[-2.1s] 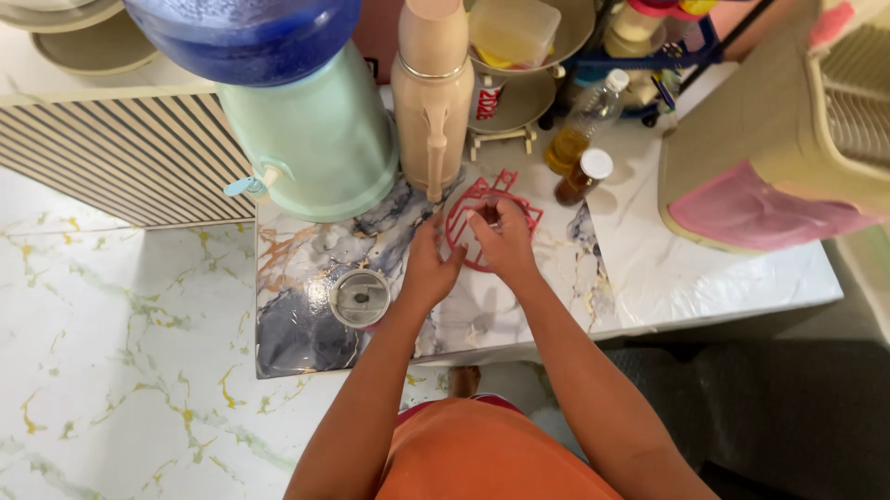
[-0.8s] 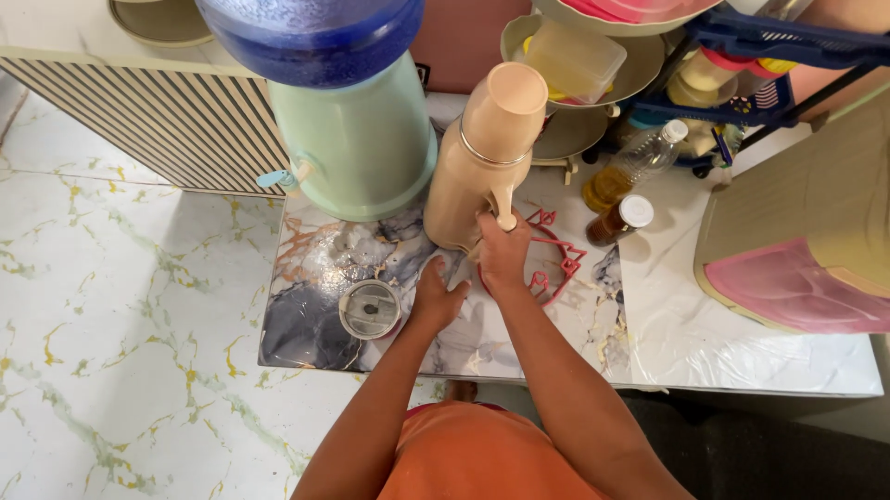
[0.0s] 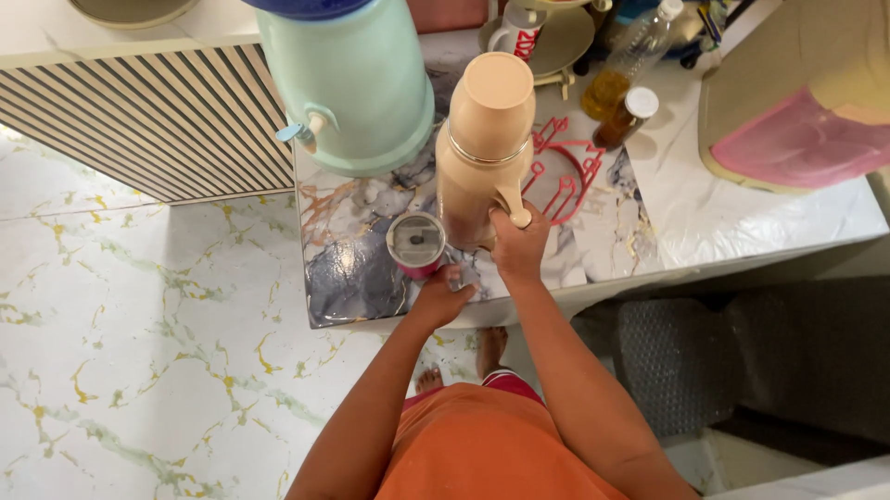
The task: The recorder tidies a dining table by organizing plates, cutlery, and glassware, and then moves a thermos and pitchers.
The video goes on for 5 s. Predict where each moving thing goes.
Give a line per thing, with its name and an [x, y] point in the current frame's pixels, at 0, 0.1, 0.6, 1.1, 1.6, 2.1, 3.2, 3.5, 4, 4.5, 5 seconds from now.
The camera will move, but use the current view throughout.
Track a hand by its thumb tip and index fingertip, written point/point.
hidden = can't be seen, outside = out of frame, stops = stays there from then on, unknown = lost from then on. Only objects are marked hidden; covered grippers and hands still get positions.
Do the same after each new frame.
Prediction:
beige thermos with handle: [484, 156] [490, 166] [558, 245] [632, 383] [650, 495] outside outside outside outside outside outside
left hand: [474, 287]/[456, 266] [472, 291]/[453, 270] [479, 289]/[472, 271] [561, 332]/[578, 316] [587, 413]/[604, 416] [559, 478]/[586, 469] outside outside outside outside outside
right hand: [496, 208]/[493, 206] [499, 219]/[496, 215] [557, 294]/[553, 295] [631, 424]/[620, 416] outside outside outside outside outside outside outside

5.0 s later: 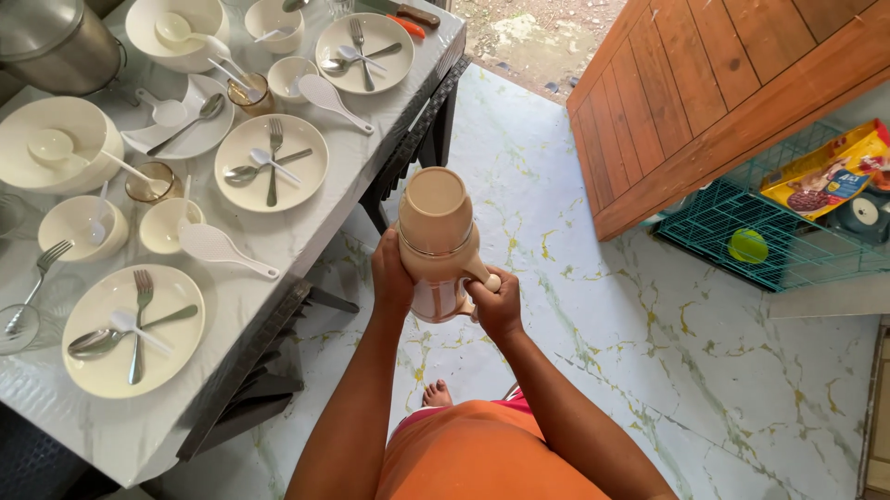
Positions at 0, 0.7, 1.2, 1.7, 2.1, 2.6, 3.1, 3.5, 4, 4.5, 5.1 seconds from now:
beige thermos with handle: [438, 247] [468, 217] [502, 177] [556, 136] [561, 108] [549, 54] [546, 28] [573, 17] [579, 15] outside outside
left hand: [386, 232]/[413, 218] [421, 198]/[447, 189] [459, 155]/[481, 151] [519, 115]/[530, 109] [524, 90]/[534, 87] [515, 29]/[526, 32] [512, 10]/[519, 9] [541, 8]/[543, 5] [545, 13]/[547, 12] outside outside
right hand: [468, 281]/[461, 278] [497, 252]/[490, 248] [529, 211]/[520, 212] [581, 168]/[576, 173] [588, 139]/[581, 144] [574, 87]/[569, 92] [574, 58]/[569, 63] [603, 38]/[598, 43] [615, 29]/[609, 33] outside outside

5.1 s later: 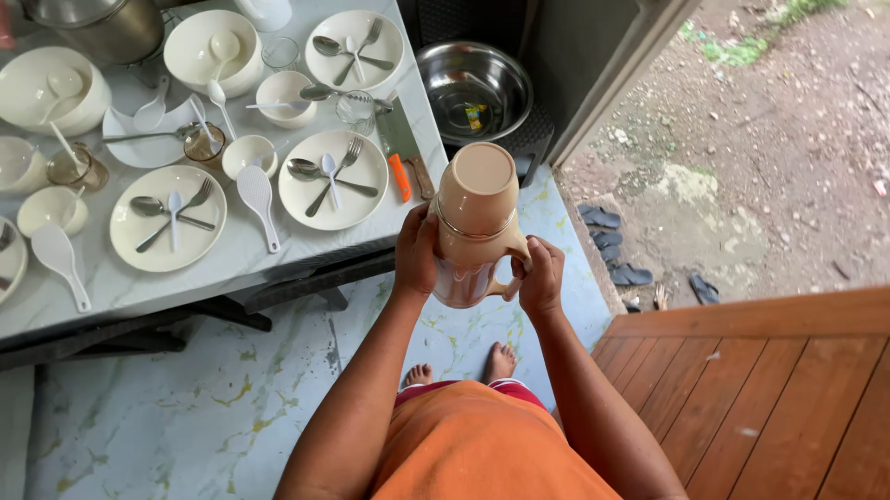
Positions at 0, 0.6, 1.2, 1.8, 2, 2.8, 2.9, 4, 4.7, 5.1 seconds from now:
beige thermos with handle: [474, 226] [562, 148] [556, 61] [539, 11] outside outside outside outside outside outside
left hand: [429, 216]/[442, 209] [515, 156]/[513, 148] [512, 71]/[511, 71] [503, 21]/[495, 25] [519, 3]/[510, 8] outside outside outside outside outside
right hand: [533, 241]/[519, 263] [608, 140]/[599, 166] [595, 56]/[593, 81] [570, 5]/[573, 27] outside/[581, 6] outside outside outside outside outside

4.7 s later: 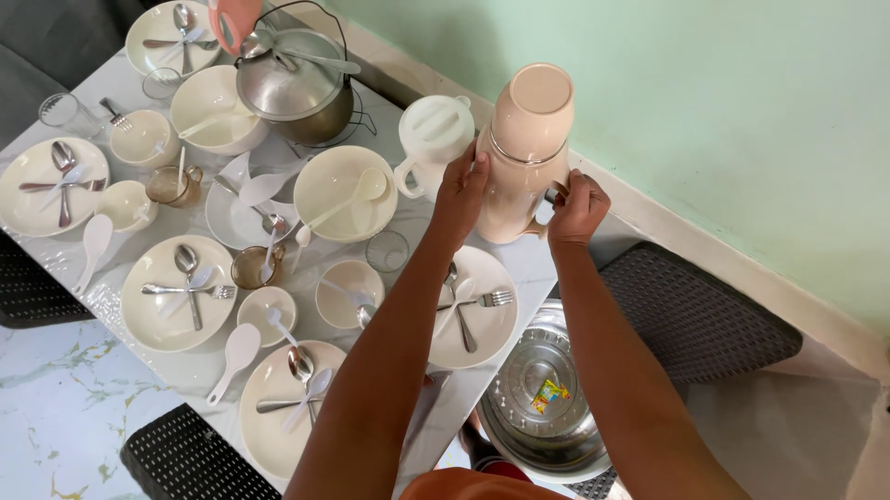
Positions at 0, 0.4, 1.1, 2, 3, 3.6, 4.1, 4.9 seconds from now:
beige thermos with handle: [524, 156] [522, 128] [510, 111] [510, 111] [510, 111] [510, 111] [492, 113] [482, 94]
white plastic pitcher with lid: [435, 143] [435, 143] [435, 143] [425, 104] [426, 93] [399, 89] stops
left hand: [483, 154]/[492, 137] [486, 128]/[488, 115] [430, 168]/[396, 154] [401, 142]/[397, 137] [402, 129]/[395, 119] [455, 168]/[438, 149] [452, 189]/[447, 145] [448, 181]/[436, 140]
right hand: [579, 171]/[570, 198] [573, 146]/[567, 173] [516, 206]/[532, 206] [422, 179]/[452, 146] [424, 167]/[451, 140] [472, 203]/[481, 194] [476, 206]/[509, 177] [464, 194]/[499, 161]

